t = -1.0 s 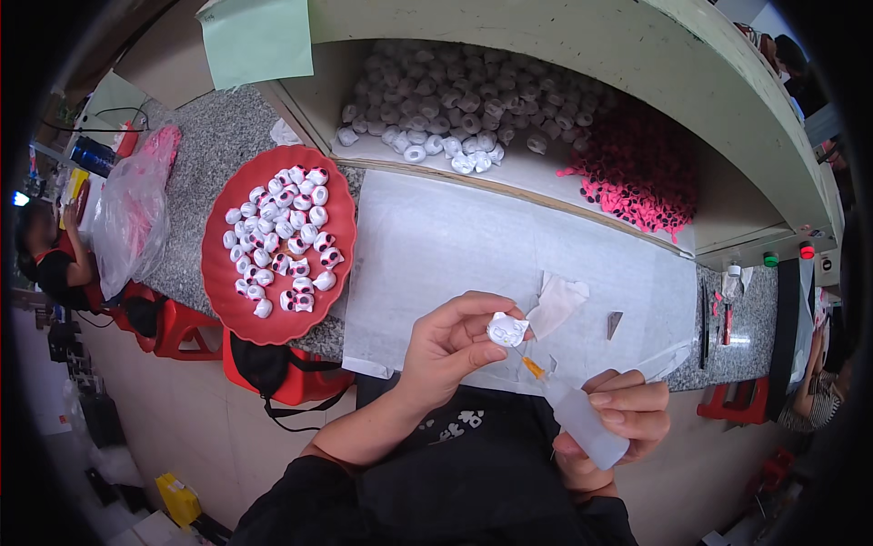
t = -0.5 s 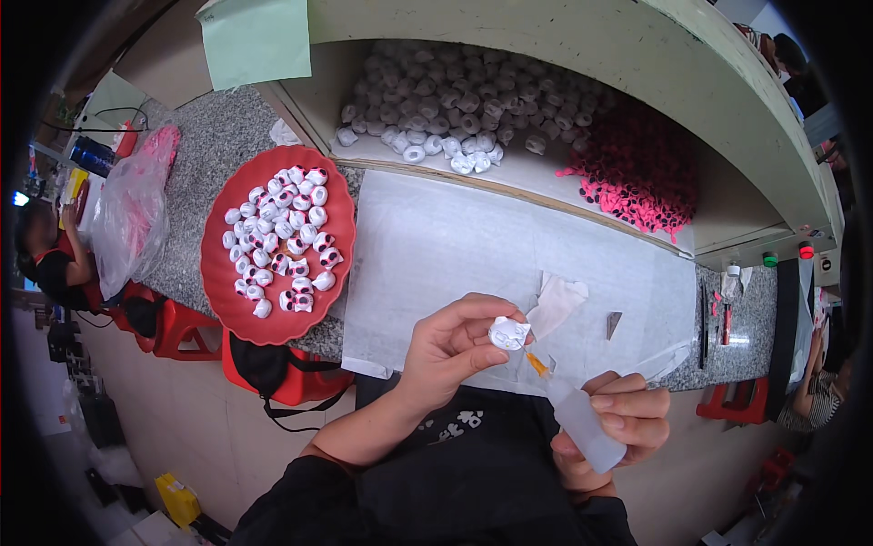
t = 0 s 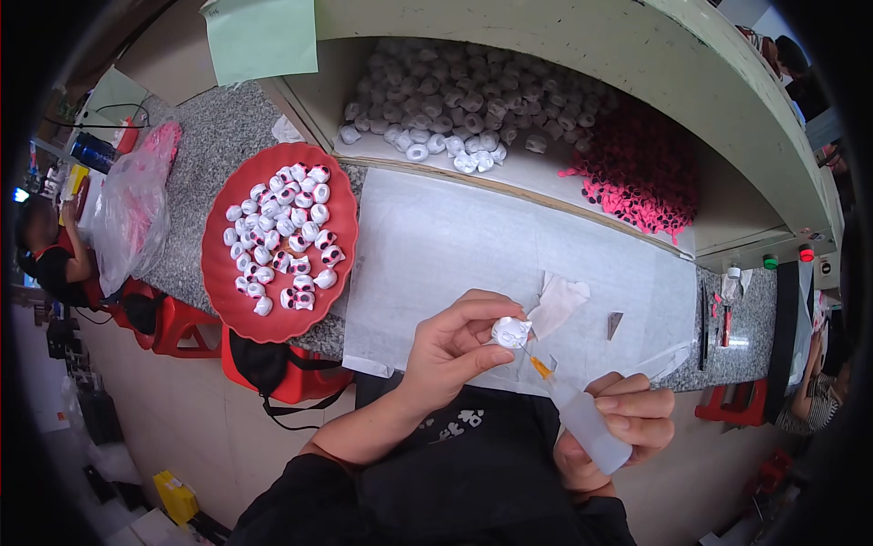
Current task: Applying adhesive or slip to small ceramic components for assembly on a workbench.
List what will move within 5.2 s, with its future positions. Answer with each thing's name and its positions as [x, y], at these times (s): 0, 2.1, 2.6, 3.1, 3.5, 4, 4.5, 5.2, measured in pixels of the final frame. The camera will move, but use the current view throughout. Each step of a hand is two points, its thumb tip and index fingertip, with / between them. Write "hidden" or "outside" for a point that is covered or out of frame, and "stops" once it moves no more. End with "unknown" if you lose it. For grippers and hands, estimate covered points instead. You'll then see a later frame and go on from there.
glue bottle with orange needle tip: [591, 427] [571, 334] [553, 344] [566, 358] [563, 357] [557, 355] [524, 342] [614, 350]
small white figurine head: [510, 333] [509, 326] [503, 323] [514, 348] [513, 344] [509, 340] [467, 338] hidden
pink and black miniature glasses: hidden [515, 335] [500, 334] [512, 359] [512, 356] [506, 351] [467, 351] hidden
small white figurine head: [536, 143] [536, 143] [536, 143] [536, 143] [536, 143] [536, 143] [536, 143] [543, 201]
left hand: [509, 360]/[514, 311] [504, 347]/[521, 314] [493, 341]/[500, 306] [504, 362]/[506, 339] [500, 361]/[508, 332] [496, 364]/[500, 330] [462, 358]/[459, 334] [546, 164]/[543, 159]
right hand: [552, 453]/[615, 420] [531, 347]/[534, 337] [510, 346]/[528, 317] [508, 367]/[520, 338] [510, 364]/[520, 335] [506, 359]/[513, 326] [477, 353]/[483, 316] [608, 361]/[619, 320]

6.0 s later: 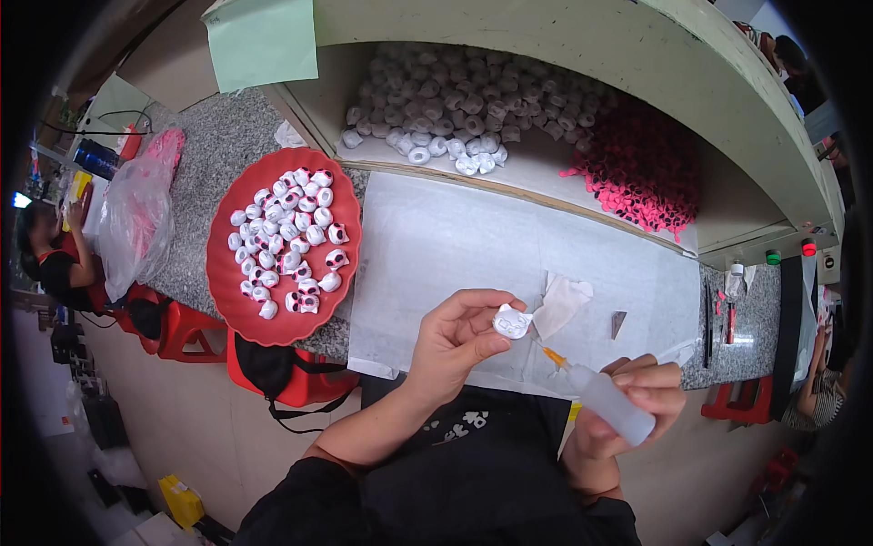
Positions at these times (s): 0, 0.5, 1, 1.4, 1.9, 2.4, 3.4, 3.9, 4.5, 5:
glue bottle with orange needle tip: [611, 404] [589, 416] [589, 417] [588, 419] [583, 419] [608, 387] [595, 282] [584, 315] [584, 335] [566, 356]
small white figurine head: [511, 322] [515, 330] [515, 331] [516, 334] [517, 338] [500, 315] [491, 293] [508, 307] [519, 324] [520, 336]
pink and black miniature glasses: hidden hidden hidden hidden hidden hidden [553, 264] [535, 298] [524, 336] [520, 348]
right hand: [589, 438]/[635, 389] [544, 449]/[609, 411] [544, 448]/[609, 416] [544, 455]/[607, 419] [537, 449]/[606, 416] [572, 404]/[626, 377] [564, 274]/[560, 264] [544, 309]/[547, 303] [537, 340]/[546, 334] [526, 359]/[546, 320]

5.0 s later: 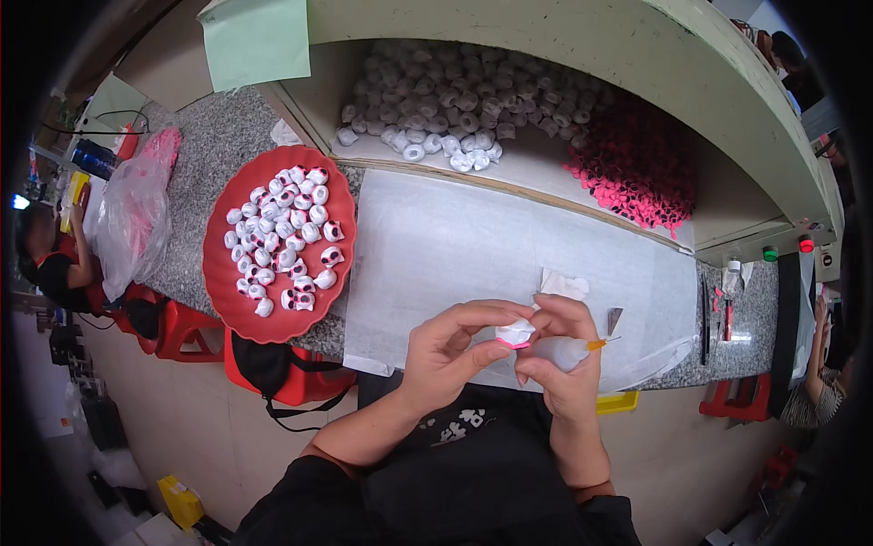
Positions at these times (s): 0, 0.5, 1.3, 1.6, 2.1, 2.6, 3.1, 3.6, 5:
glue bottle with orange needle tip: [561, 352] [567, 360] [565, 349] [576, 366] [574, 318] [599, 337] [636, 363] [593, 413] [583, 421]
small white figurine head: [514, 332] [517, 348] [517, 339] [525, 361] hidden hidden hidden hidden hidden
pink and black miniature glasses: [514, 344] [517, 359] [515, 352] [526, 374] hidden hidden hidden hidden hidden
small white figurine head: hidden hidden hidden hidden hidden [498, 140] [507, 306] [505, 330] [508, 328]
left hand: [501, 356]/[508, 323] [506, 363]/[509, 341] [503, 353]/[509, 321] [511, 377]/[519, 354] [387, 240]/[374, 204] [499, 152]/[502, 136] [504, 329]/[514, 299] [500, 347]/[510, 314] [501, 352]/[509, 305]
right hand: [521, 355]/[541, 316] [513, 368]/[528, 339] [519, 353]/[523, 321] [526, 379]/[538, 348] [536, 336]/[571, 263] [593, 352]/[605, 301] [633, 377]/[658, 344] [542, 433]/[619, 414] [538, 447]/[605, 421]

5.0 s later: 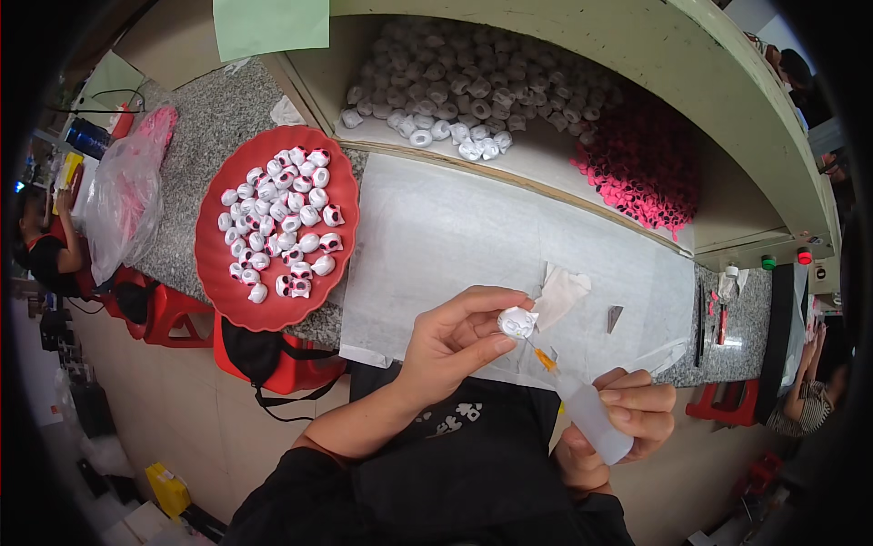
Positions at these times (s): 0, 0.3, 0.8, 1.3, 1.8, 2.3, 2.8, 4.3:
glue bottle with orange needle tip: [593, 419] [587, 416] [598, 394] [585, 168] [570, 207] [598, 331] [580, 327] [567, 347]
small white figurine head: [517, 322] [519, 327] [501, 308] [434, 266] [425, 259] [498, 292] [511, 312] [521, 336]
pink and black miniature glasses: hidden hidden hidden hidden hidden [531, 333] [516, 323] [520, 347]
left hand: [509, 347]/[520, 299] [512, 354]/[523, 314] [496, 335]/[503, 288] [434, 294]/[422, 239] [426, 284]/[414, 233] [491, 315]/[494, 273] [500, 333]/[511, 301] [507, 355]/[518, 326]
right hand: [548, 444]/[615, 419] [547, 430]/[612, 412] [563, 406]/[618, 390] [583, 176]/[588, 160] [579, 214]/[577, 196] [542, 334]/[552, 325] [531, 327]/[539, 320] [516, 356]/[529, 326]

